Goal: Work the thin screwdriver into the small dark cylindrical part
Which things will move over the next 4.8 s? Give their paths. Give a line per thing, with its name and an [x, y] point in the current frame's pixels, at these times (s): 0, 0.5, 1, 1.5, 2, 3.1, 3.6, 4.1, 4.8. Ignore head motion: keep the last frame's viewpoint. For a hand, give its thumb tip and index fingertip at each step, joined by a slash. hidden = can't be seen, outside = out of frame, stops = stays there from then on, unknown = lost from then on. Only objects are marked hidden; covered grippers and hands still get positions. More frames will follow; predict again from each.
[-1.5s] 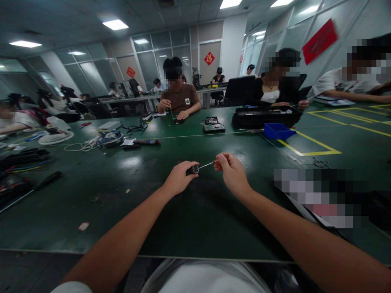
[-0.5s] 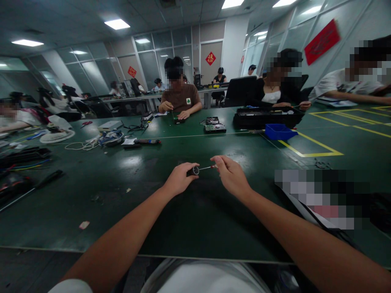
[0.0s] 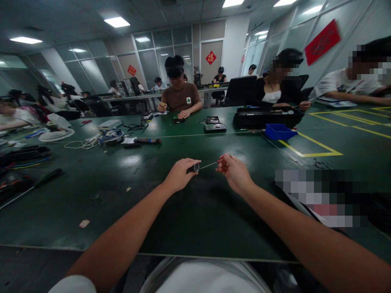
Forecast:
right hand: [222, 152]/[220, 159] [215, 157]/[213, 160] [215, 158]/[213, 161] [216, 157]/[215, 159] [214, 159]/[212, 160] [218, 156]/[216, 159] [216, 157]/[215, 159] [216, 159]/[213, 164] [220, 152]/[218, 159]

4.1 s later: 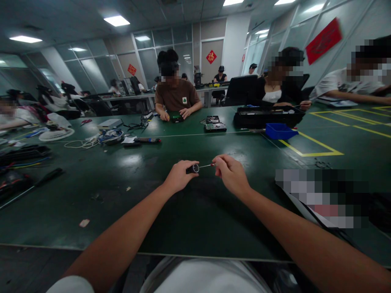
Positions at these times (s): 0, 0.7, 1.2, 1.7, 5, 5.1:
thin screwdriver with red handle: [213, 165] [216, 162] [218, 157] [222, 153] [218, 156] [218, 156]
small dark cylindrical part: [192, 169] [194, 169] [190, 163] [200, 174] hidden hidden
small dark cylindrical part: hidden hidden hidden hidden [63, 173] [85, 166]
small round end cap: [195, 168] [198, 168] [204, 177] [204, 174] hidden hidden
left hand: [197, 175]/[200, 163] [197, 173]/[202, 163] [193, 167]/[194, 156] [203, 178]/[206, 174] [63, 173]/[60, 166] [87, 167]/[86, 158]
right hand: [216, 158]/[212, 164] [220, 151]/[218, 158] [225, 151]/[223, 154] [230, 149]/[228, 149] [224, 151]/[221, 152] [224, 151]/[222, 152]

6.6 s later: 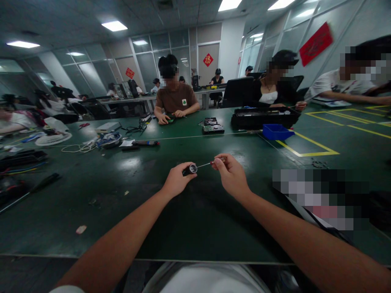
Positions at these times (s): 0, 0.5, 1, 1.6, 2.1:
thin screwdriver with red handle: [211, 163] [211, 166] [211, 167] [214, 165] [219, 152]
small round end cap: [193, 169] [194, 170] [194, 170] [202, 181] [202, 181]
right hand: [215, 159]/[214, 160] [214, 162]/[211, 165] [215, 160]/[212, 161] [219, 155]/[218, 160] [224, 151]/[224, 149]

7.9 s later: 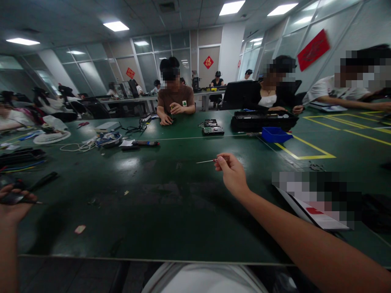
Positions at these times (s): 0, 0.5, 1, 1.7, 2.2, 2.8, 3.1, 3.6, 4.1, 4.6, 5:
thin screwdriver with red handle: [213, 160] [214, 160] [214, 161] [216, 159] [220, 158] [214, 165] stops
small dark cylindrical part: hidden hidden [45, 183] [164, 163] [196, 174] stops
right hand: [218, 156]/[216, 157] [218, 156]/[216, 157] [218, 156]/[217, 157] [221, 155]/[219, 156] [226, 153]/[224, 155] [220, 158]/[219, 161] [217, 161]/[215, 164] [216, 161]/[213, 166] [217, 159]/[215, 160] [220, 156]/[218, 160] [214, 162]/[213, 163]

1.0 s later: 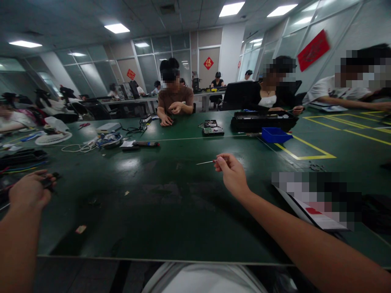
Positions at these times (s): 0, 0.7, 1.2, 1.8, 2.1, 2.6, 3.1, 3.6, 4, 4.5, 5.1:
thin screwdriver with red handle: [214, 161] [216, 160] [219, 158] [214, 166] [213, 167] [213, 169] [212, 165] [214, 166] [211, 167] [213, 165] [211, 169]
small dark cylindrical part: [46, 183] [164, 163] [196, 174] [192, 175] stops
left hand: [52, 176]/[45, 173] [168, 158]/[169, 152] [196, 177]/[203, 173] [194, 179]/[199, 169] [199, 179]/[202, 172] [198, 179]/[201, 170] [198, 178]/[200, 169] [198, 179]/[201, 170] [198, 179]/[202, 169] [196, 179]/[199, 169] [194, 181]/[199, 171]
right hand: [218, 157]/[216, 158] [221, 155]/[219, 156] [226, 154]/[224, 155] [219, 159]/[218, 162] [216, 161]/[215, 164] [216, 161]/[212, 166] [217, 159]/[215, 160] [220, 156]/[217, 160] [214, 163]/[213, 163] [216, 162]/[215, 163] [212, 165]/[211, 166]

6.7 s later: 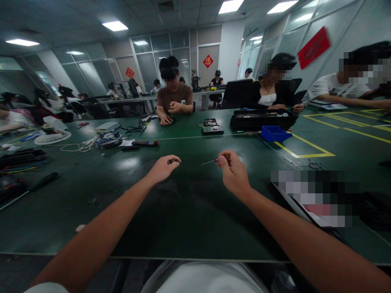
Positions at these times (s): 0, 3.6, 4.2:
thin screwdriver with red handle: [216, 160] [212, 164] [209, 169]
small dark cylindrical part: hidden [74, 171] [187, 168]
left hand: [178, 163]/[180, 163] [86, 166]/[84, 157] [190, 175]/[194, 165]
right hand: [220, 156]/[218, 158] [215, 160]/[213, 161] [210, 163]/[210, 167]

